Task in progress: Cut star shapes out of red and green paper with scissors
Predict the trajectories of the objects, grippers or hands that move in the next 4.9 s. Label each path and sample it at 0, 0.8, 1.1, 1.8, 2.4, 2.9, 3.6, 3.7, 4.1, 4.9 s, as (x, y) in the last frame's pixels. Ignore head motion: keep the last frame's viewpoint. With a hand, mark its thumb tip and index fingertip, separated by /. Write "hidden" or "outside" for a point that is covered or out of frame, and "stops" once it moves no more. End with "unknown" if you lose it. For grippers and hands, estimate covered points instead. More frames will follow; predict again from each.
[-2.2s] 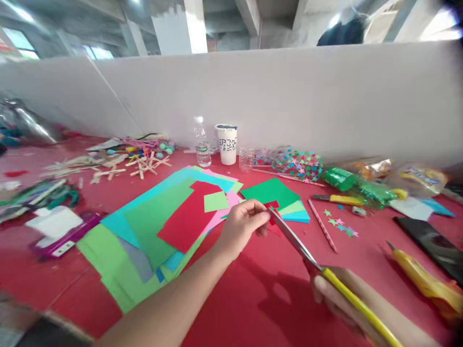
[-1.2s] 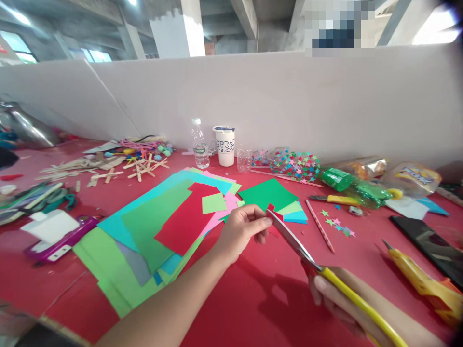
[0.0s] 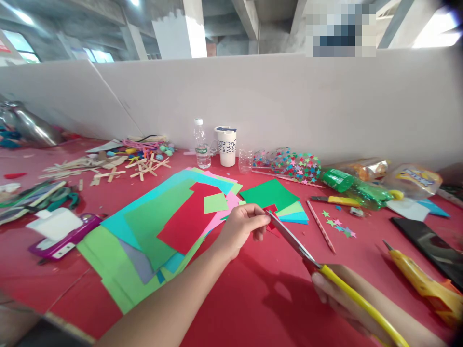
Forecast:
right hand: (302, 275)/(329, 301) (307, 271)/(331, 298) (316, 269)/(332, 298) (304, 266)/(322, 297) (300, 268)/(321, 298) (299, 270)/(324, 294) (297, 269)/(324, 294) (297, 269)/(323, 294) (297, 271)/(326, 289) (298, 271)/(319, 297)

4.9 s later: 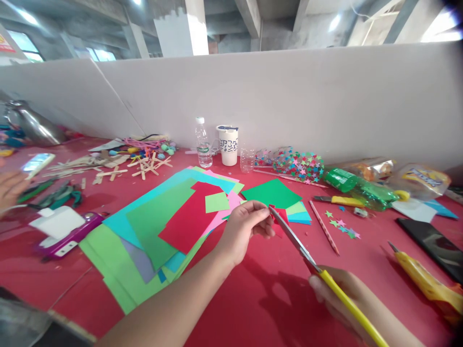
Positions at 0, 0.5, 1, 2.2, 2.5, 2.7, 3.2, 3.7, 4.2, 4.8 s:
yellow-handled scissors: (320, 273) (322, 272) (324, 272) (371, 247) (356, 247) (346, 247) (337, 250) (330, 252) (322, 252) (322, 252)
small red paper piece: (279, 214) (277, 205) (274, 209) hidden hidden hidden (242, 285) stops
left hand: (269, 210)/(268, 216) (267, 209)/(265, 213) (262, 208)/(260, 214) (291, 245)/(291, 250) (292, 244)/(293, 238) (313, 258)/(308, 247) (262, 232)/(258, 239) (257, 225)/(259, 211) (264, 218)/(265, 221) (258, 213)/(258, 221)
right hand: (300, 273)/(323, 300) (304, 271)/(323, 300) (307, 279)/(333, 304) (337, 246)/(343, 257) unknown

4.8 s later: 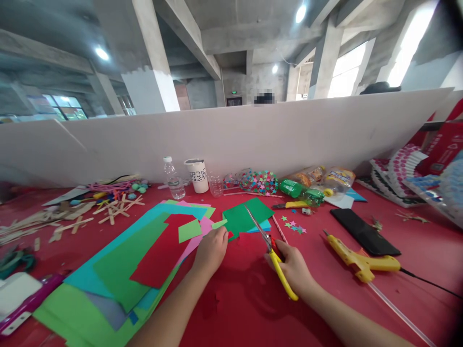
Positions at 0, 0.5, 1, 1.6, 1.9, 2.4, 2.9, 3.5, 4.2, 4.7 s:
yellow-handled scissors: (273, 254) (274, 251) (268, 241) (280, 249) (270, 244) (266, 254) (265, 258) (265, 258) (262, 260) (262, 261)
small red paper piece: (235, 242) (241, 240) (241, 244) (249, 252) (228, 230) (213, 225) (217, 225) (217, 226) stops
left hand: (226, 233)/(227, 241) (239, 240)/(240, 246) (247, 241)/(249, 244) (257, 256)/(257, 259) (236, 234)/(238, 240) (224, 227)/(224, 232) (228, 228)/(229, 234) stops
right hand: (270, 260)/(279, 261) (264, 254)/(279, 260) (255, 243)/(263, 249) (264, 251)/(268, 257) (257, 253)/(270, 262) (255, 266)/(272, 271) (253, 267)/(271, 278) (256, 262)/(268, 283) (249, 264)/(268, 284) (250, 263)/(267, 284)

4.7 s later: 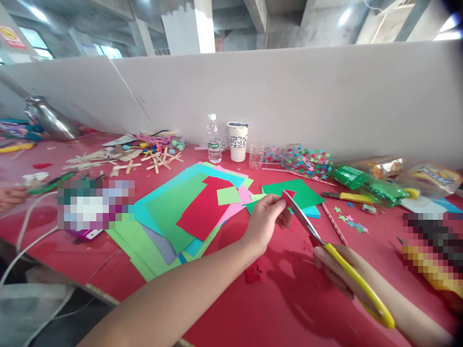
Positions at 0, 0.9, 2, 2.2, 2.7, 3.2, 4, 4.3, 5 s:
right hand: (313, 246)/(323, 271) (316, 248)/(322, 274) (313, 250)/(319, 274) (313, 249)/(320, 274) (313, 246)/(325, 275) (311, 245)/(323, 273) (318, 248)/(321, 273) (324, 250)/(321, 273) (323, 247)/(327, 271)

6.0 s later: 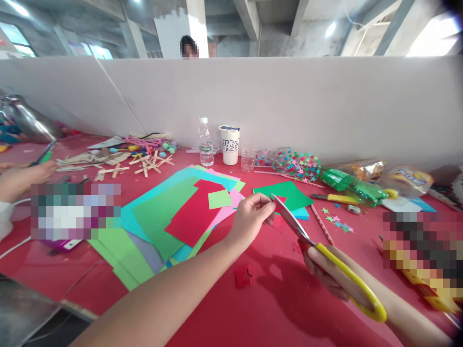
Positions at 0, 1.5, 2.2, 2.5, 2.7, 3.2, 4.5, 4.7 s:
small red paper piece: (279, 201) (278, 202) (276, 201) (276, 201) (276, 201) (275, 201) (268, 195) (268, 195)
left hand: (277, 204)/(275, 210) (281, 208)/(280, 217) (281, 208)/(279, 218) (281, 208)/(279, 218) (281, 207)/(279, 218) (272, 202)/(273, 208) stops

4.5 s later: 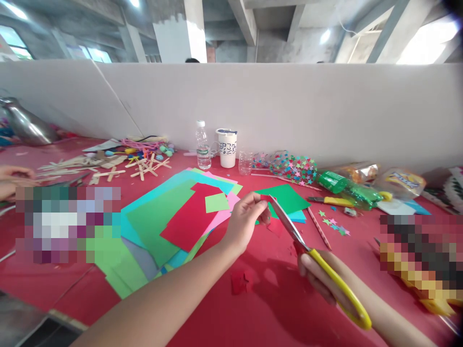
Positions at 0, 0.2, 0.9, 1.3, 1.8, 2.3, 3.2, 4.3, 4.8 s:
small red paper piece: (264, 199) (264, 199) (269, 202) (269, 203) (269, 203) (269, 202) (268, 207) stops

